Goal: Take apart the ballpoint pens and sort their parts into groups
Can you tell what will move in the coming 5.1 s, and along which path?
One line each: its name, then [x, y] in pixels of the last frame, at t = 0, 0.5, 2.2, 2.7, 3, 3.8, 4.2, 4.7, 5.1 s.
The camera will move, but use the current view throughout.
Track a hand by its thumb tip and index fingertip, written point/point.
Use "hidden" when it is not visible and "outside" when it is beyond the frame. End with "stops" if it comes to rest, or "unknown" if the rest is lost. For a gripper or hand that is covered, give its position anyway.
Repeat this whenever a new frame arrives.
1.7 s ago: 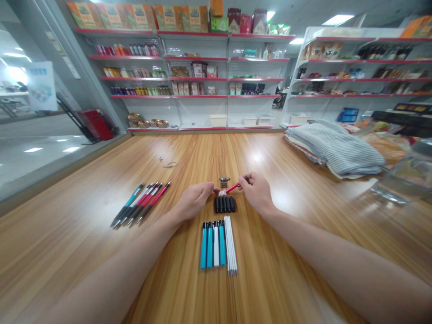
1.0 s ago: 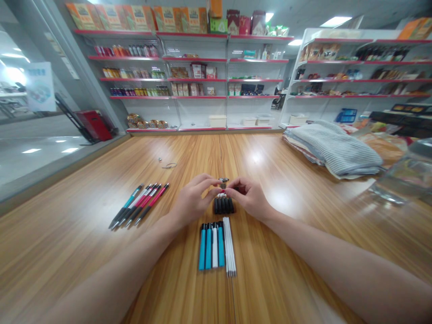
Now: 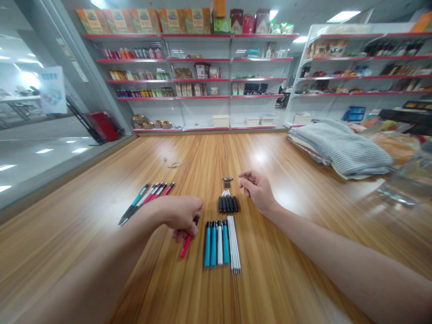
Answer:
red pen barrel: [189, 238] [195, 245] [201, 245] stops
turquoise ballpoint pen: [136, 202] [136, 202] [136, 202] [134, 201] [161, 197] [217, 186] [223, 184] stops
black pen grip: [126, 214] [126, 214] [126, 214] hidden hidden hidden [234, 184] [237, 182] [238, 183]
left hand: [195, 234]/[200, 221] [203, 231]/[204, 230] [136, 199]/[133, 197] [142, 195]/[137, 195] [145, 183]/[136, 182] [213, 182]/[199, 177] [212, 181]/[211, 182] [214, 183]/[215, 184] [213, 185]/[212, 192]
right hand: [242, 180]/[240, 178] [242, 182]/[240, 181] [242, 183]/[240, 182] [242, 183]/[240, 182] [242, 183]/[240, 182] [231, 192]/[232, 201] [239, 179]/[245, 194] [244, 177]/[250, 193] [244, 177]/[251, 193]

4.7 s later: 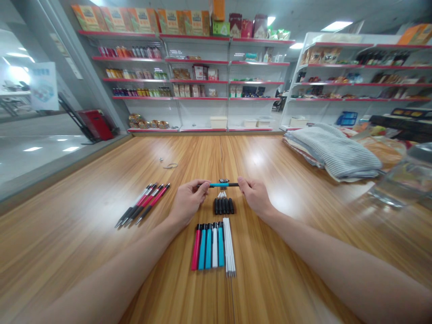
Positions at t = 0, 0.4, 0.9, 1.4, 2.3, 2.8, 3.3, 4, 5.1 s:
turquoise ballpoint pen: [221, 184] [222, 186] [218, 191] [215, 191] [215, 193] [220, 190] [215, 193] stops
left hand: [211, 185]/[212, 186] [210, 186]/[208, 194] [206, 186]/[196, 202] [205, 185]/[194, 200] [205, 187]/[194, 202] [210, 190]/[207, 198] [205, 187]/[192, 200] [213, 195]/[211, 202] [215, 197]/[211, 200]
right hand: [240, 179]/[247, 195] [241, 179]/[248, 195] [238, 182]/[244, 198] [236, 187]/[239, 194] [236, 190]/[241, 199] [236, 189]/[243, 199] [232, 192]/[234, 198] [233, 190]/[242, 202] [229, 200]/[232, 203]

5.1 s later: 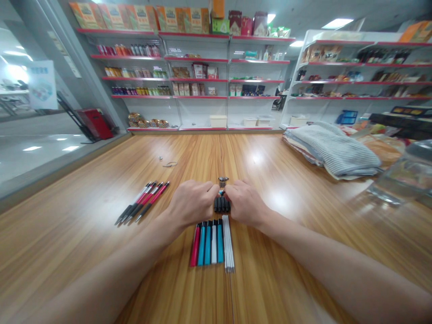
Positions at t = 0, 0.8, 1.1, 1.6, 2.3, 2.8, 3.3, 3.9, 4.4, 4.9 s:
turquoise ballpoint pen: [217, 192] [213, 193] [210, 194] [209, 195] [207, 195] stops
left hand: [214, 194]/[210, 198] [216, 195]/[217, 194] [215, 195]/[215, 196] [218, 199]/[214, 198] [217, 198]/[217, 194] [217, 197]/[217, 193] [218, 198]/[216, 194] [221, 199]/[218, 194] [223, 199]/[223, 192] [222, 200]/[219, 198]
right hand: [228, 198]/[231, 200] [225, 191]/[228, 195] [224, 192]/[226, 196] [228, 191]/[224, 182] [229, 191]/[225, 182] [230, 192]/[225, 183] [232, 189]/[225, 186] [233, 189]/[228, 185] [233, 190]/[228, 185] [228, 194]/[224, 188]

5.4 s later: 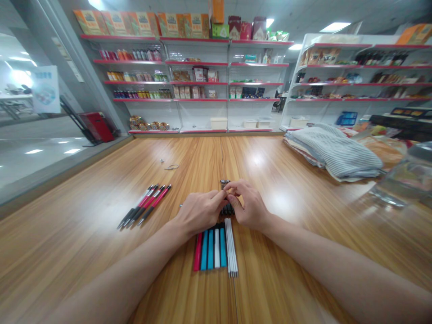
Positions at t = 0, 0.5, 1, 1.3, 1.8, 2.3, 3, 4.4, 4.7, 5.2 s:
turquoise ballpoint pen: [206, 200] [204, 200] [200, 198] [193, 200] [189, 202] stops
metal pen tip: hidden hidden [230, 185] [233, 187] [236, 184] [237, 182] [238, 179] [230, 179] stops
left hand: [225, 202]/[224, 197] [220, 201]/[221, 199] [221, 195]/[218, 196] [214, 190]/[210, 195] [210, 190]/[206, 196] stops
right hand: [231, 197]/[227, 191] [232, 197]/[227, 190] [235, 190]/[231, 188] [236, 186]/[233, 186] [238, 182]/[238, 188] [236, 180]/[243, 184] [240, 180]/[239, 179] [233, 177]/[233, 179] stops

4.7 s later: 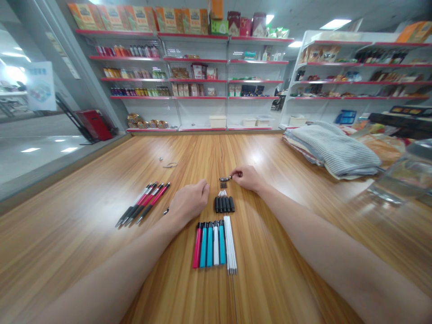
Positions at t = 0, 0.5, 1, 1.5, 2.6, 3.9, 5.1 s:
turquoise ballpoint pen: [188, 199] [188, 198] [188, 199] [190, 198] [199, 195] [193, 197] [193, 195]
black pen grip: hidden hidden hidden [209, 187] [225, 189] [240, 203] [237, 203]
left hand: [209, 186]/[204, 192] [209, 187]/[204, 192] [209, 186]/[203, 192] [208, 189]/[210, 190] [217, 195]/[218, 194] [211, 190]/[208, 196] [211, 190]/[208, 197]
right hand: [236, 177]/[231, 177] [233, 178]/[230, 177] [233, 178]/[230, 177] [240, 169]/[237, 170] [231, 186]/[234, 191] [237, 198]/[236, 196] [243, 201]/[236, 196]

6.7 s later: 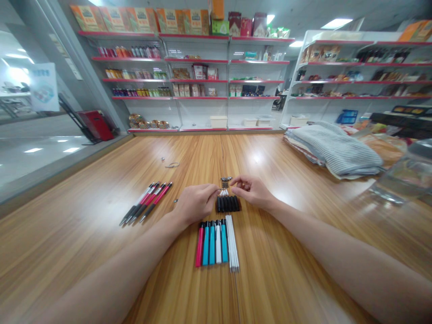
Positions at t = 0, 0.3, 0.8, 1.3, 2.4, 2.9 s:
small pen spring: [220, 189] [224, 192] [230, 184] stops

